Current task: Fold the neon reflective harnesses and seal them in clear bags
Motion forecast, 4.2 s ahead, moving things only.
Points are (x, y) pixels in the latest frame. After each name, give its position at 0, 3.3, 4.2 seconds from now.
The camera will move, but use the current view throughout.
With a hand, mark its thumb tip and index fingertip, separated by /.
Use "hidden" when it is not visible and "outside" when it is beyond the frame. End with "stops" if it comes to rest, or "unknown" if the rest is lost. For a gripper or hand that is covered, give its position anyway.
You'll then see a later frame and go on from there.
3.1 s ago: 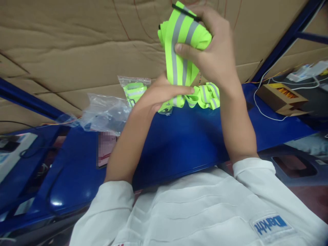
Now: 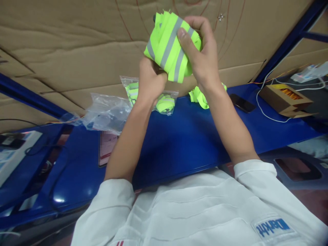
neon reflective harness: (172, 46) (184, 36) (188, 74)
clear zip bag: hidden (136, 21) (177, 26)
right hand: (181, 32)/(184, 27) (193, 38)/(179, 42) (196, 91)/(179, 61)

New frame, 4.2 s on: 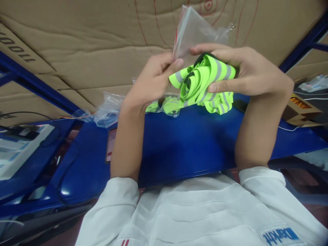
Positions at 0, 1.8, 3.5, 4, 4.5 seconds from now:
neon reflective harness: (202, 79) hidden (215, 69) (206, 77) (199, 84)
clear zip bag: (197, 36) (174, 62) (174, 76) (174, 77) (166, 85)

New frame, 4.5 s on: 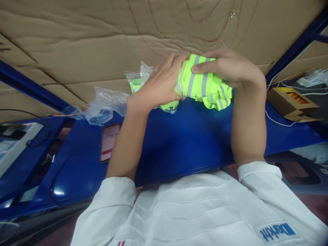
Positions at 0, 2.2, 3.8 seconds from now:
neon reflective harness: (197, 77) (171, 52) (151, 70)
clear zip bag: (161, 79) (147, 61) (151, 70)
left hand: (188, 95)/(191, 59) (179, 73)/(170, 17) (186, 81)/(199, 37)

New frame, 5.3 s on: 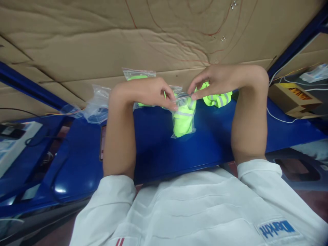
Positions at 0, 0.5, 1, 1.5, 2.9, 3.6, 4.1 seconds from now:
neon reflective harness: (183, 119) (185, 116) (179, 107) (175, 105) stops
clear zip bag: (183, 117) (185, 114) (180, 104) (176, 103) stops
right hand: (192, 99)/(190, 97) (194, 100)/(195, 100) (194, 92)/(197, 91) (194, 93)/(191, 90) (190, 93)/(185, 93) stops

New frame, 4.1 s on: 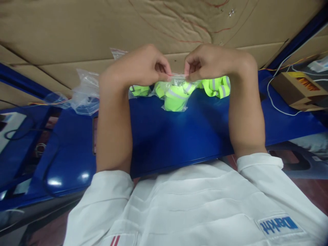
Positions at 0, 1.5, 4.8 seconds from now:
neon reflective harness: (175, 95) (182, 97) (177, 90)
neon reflective harness with black buckle: (213, 87) (213, 87) (201, 87)
left hand: (171, 82)/(171, 80) (175, 77)/(177, 77) (204, 39)/(205, 42)
right hand: (190, 82)/(186, 79) (183, 78)/(179, 79) (209, 34)/outside

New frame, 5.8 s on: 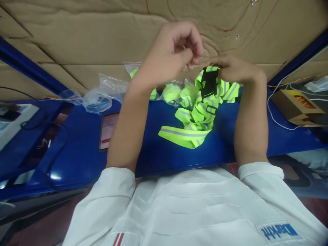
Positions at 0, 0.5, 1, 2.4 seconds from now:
neon reflective harness with black buckle: (200, 98) (204, 109) (203, 107) (194, 103)
left hand: (193, 60)/(200, 57) (210, 67)/(198, 74) unknown

